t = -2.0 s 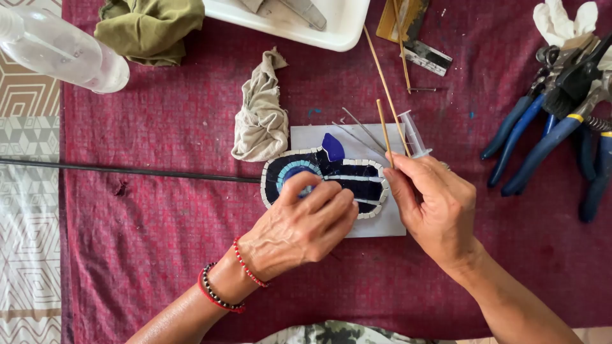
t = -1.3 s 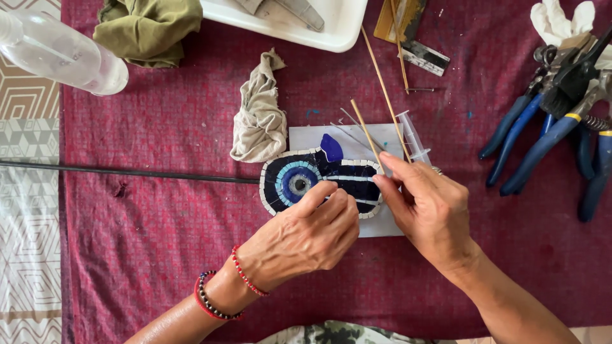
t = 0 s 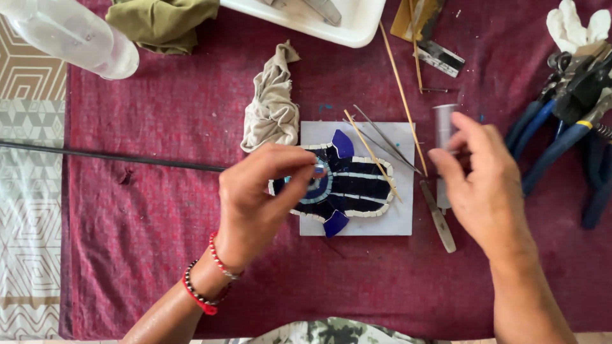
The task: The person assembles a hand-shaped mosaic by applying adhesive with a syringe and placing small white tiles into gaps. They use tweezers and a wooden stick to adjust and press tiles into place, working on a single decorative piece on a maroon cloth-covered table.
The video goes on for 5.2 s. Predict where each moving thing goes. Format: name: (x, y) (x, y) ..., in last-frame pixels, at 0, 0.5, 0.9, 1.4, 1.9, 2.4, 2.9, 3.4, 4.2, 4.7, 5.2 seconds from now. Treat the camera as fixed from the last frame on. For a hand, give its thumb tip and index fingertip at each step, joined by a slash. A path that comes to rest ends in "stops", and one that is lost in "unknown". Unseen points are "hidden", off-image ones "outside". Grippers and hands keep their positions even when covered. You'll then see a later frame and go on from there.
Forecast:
clear plastic syringe: (444, 151) (439, 186) (414, 183) (412, 187) (414, 186) (400, 214) (415, 217) (393, 221) (408, 226) (397, 227) (400, 228)
small dark blue tile: (318, 170) (313, 171) (288, 157) (295, 156) (310, 170) (340, 192) hidden hidden hidden hidden hidden
left hand: (310, 167)/(312, 164) (312, 179)/(311, 162) (291, 164)/(295, 151) (294, 162)/(297, 147) (313, 181)/(314, 165) (338, 200)/(339, 188) (305, 173)/(315, 158) (305, 173)/(311, 160) (334, 200)/(321, 221) (342, 207)/(331, 218) (340, 201)/(326, 219)
right hand: (435, 151)/(452, 118) (523, 204)/(424, 212) (462, 162)/(414, 202) (455, 170)/(401, 185) (532, 217)/(403, 181) (352, 212)/(350, 204) (366, 210)/(370, 206) (352, 214)/(353, 208) (361, 226)/(367, 217) (355, 214)/(367, 226) (363, 217)/(358, 213)

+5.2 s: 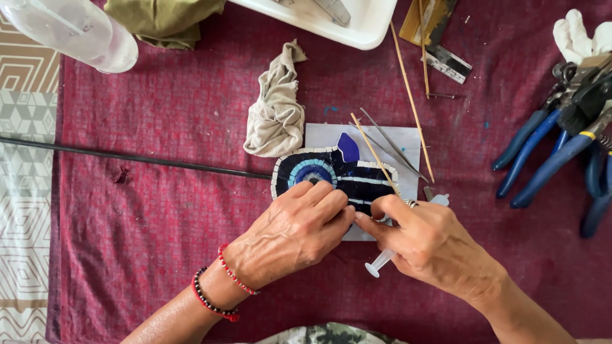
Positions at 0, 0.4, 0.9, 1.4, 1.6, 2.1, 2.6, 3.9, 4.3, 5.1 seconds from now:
clear plastic syringe: (406, 235) (409, 229) (396, 224) (412, 228) (408, 229) (430, 227) (446, 227) (414, 221) (411, 225) (438, 205)
left hand: (347, 207)/(332, 225) (343, 203)/(341, 203) (314, 183)/(319, 185) (342, 251)/(337, 230) (341, 247)/(339, 228) (340, 244)/(339, 226) (369, 256)/(358, 205) (351, 250)/(333, 219) (354, 250)/(339, 208) (358, 252)/(339, 207)
right hand: (368, 223)/(363, 218) (360, 215)/(372, 215) (358, 207)/(370, 219) (363, 211)/(367, 208) (364, 213)/(362, 209) (384, 213)/(387, 211) (396, 208)/(389, 211) (358, 217)/(357, 207) (354, 219)/(361, 206) (414, 201)/(391, 187)

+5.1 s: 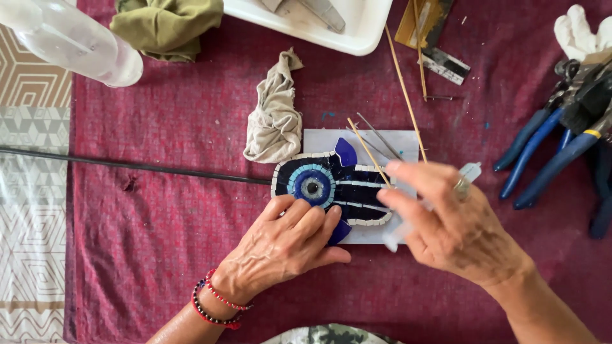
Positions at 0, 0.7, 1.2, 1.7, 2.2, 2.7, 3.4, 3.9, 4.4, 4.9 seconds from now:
short wooden stick: (375, 161) (375, 161) (375, 161) (375, 161) (375, 161) (375, 161) (387, 209) (365, 177) stops
clear plastic syringe: (430, 206) (399, 117) (396, 111) (388, 114) stops
metal tweezers: (386, 149) (386, 149) (386, 149) (386, 149) (383, 153) (423, 150) (488, 159) (415, 236) (389, 243) (383, 244)
left hand: (356, 253)/(336, 209) (352, 253)/(335, 213) (354, 256)/(331, 215) (351, 256)/(329, 214) (345, 249)/(336, 230) (341, 241)/(333, 227) (352, 187)/(347, 199) (327, 239)/(330, 228) (324, 252)/(329, 244) (322, 252)/(330, 241)
right hand: (411, 202)/(386, 189) (386, 131)/(405, 89) (382, 117)/(392, 89) (380, 171)/(384, 164) (406, 162)/(401, 141) (444, 153)/(448, 148) (485, 165)/(508, 120) (397, 232)/(406, 219) (380, 234)/(389, 230) (373, 235)/(381, 231)

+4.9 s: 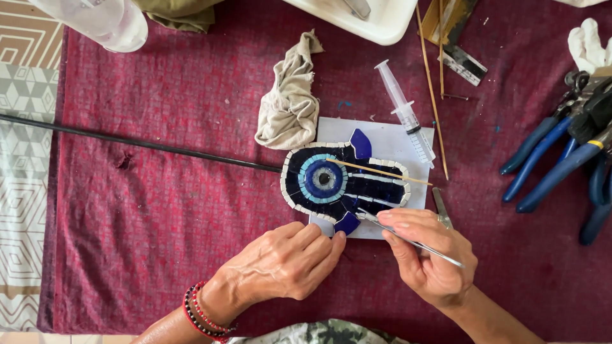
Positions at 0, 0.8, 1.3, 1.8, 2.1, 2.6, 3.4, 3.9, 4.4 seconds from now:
metal tweezers: (411, 240) (408, 244) (418, 235) (448, 221) (445, 224) (428, 204) (409, 221) (417, 210) (418, 207)
left hand: (333, 246)/(341, 235) (334, 245)/(341, 236) (335, 245)/(342, 235) (360, 226)/(353, 209) (366, 225)/(357, 209) (364, 226)/(347, 222) (358, 239)/(334, 229) (338, 216)/(347, 208) (357, 218)/(350, 206)
right hand: (386, 231)/(397, 227) (380, 233)/(391, 230) (392, 228)/(401, 226) (429, 226)/(429, 208) (426, 230)/(433, 208) (411, 213)/(422, 196) (386, 225)/(406, 217) (398, 216)/(414, 203) (400, 216)/(414, 203)

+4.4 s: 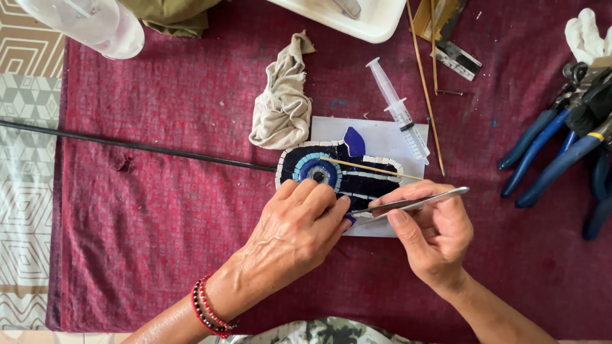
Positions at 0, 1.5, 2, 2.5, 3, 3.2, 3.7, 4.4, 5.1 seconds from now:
metal tweezers: (412, 204) (404, 207) (405, 208) (407, 202) (401, 189) (402, 191) (416, 215) (398, 230) (393, 233)
left hand: (351, 215)/(344, 203) (349, 233)/(323, 241) (348, 232)/(322, 241) (349, 235)/(326, 228) (349, 233)/(327, 232) (350, 231)/(326, 232) (351, 234)/(326, 229) (350, 233)/(325, 232) (348, 233)/(324, 235)
right hand: (395, 213)/(408, 199) (383, 207)/(403, 203) (384, 208)/(407, 206) (386, 205)/(409, 198) (383, 195)/(398, 182) (383, 196)/(396, 184) (396, 214)/(414, 210) (379, 227)/(395, 224) (375, 229)/(389, 225)

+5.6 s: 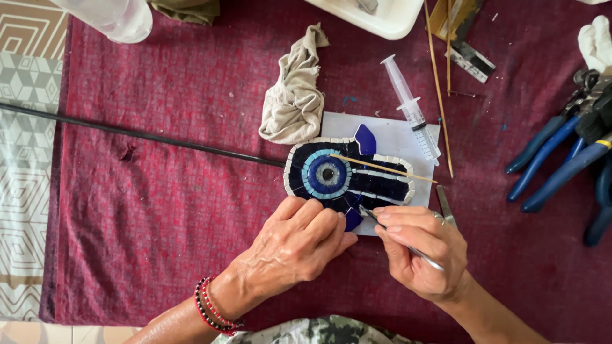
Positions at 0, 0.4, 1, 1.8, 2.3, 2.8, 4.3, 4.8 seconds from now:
short wooden stick: (383, 168) (383, 168) (383, 168) (383, 168) (406, 169) (452, 238) (410, 226) (417, 224)
metal tweezers: (404, 240) (411, 238) (401, 175) (416, 153) stops
left hand: (359, 233)/(334, 234) (359, 233)/(333, 235) (359, 234)/(338, 230) (359, 234)/(339, 231) (359, 235)/(344, 225) (360, 233)/(343, 226) (358, 232)/(338, 231) (361, 213)/(358, 196)
right hand: (379, 229)/(394, 230) (384, 229)/(402, 232) (396, 178)/(394, 166) (411, 160)/(405, 153) (432, 180)/(417, 161) (400, 226)/(418, 222) (376, 217)/(382, 198) (380, 217)/(388, 200)

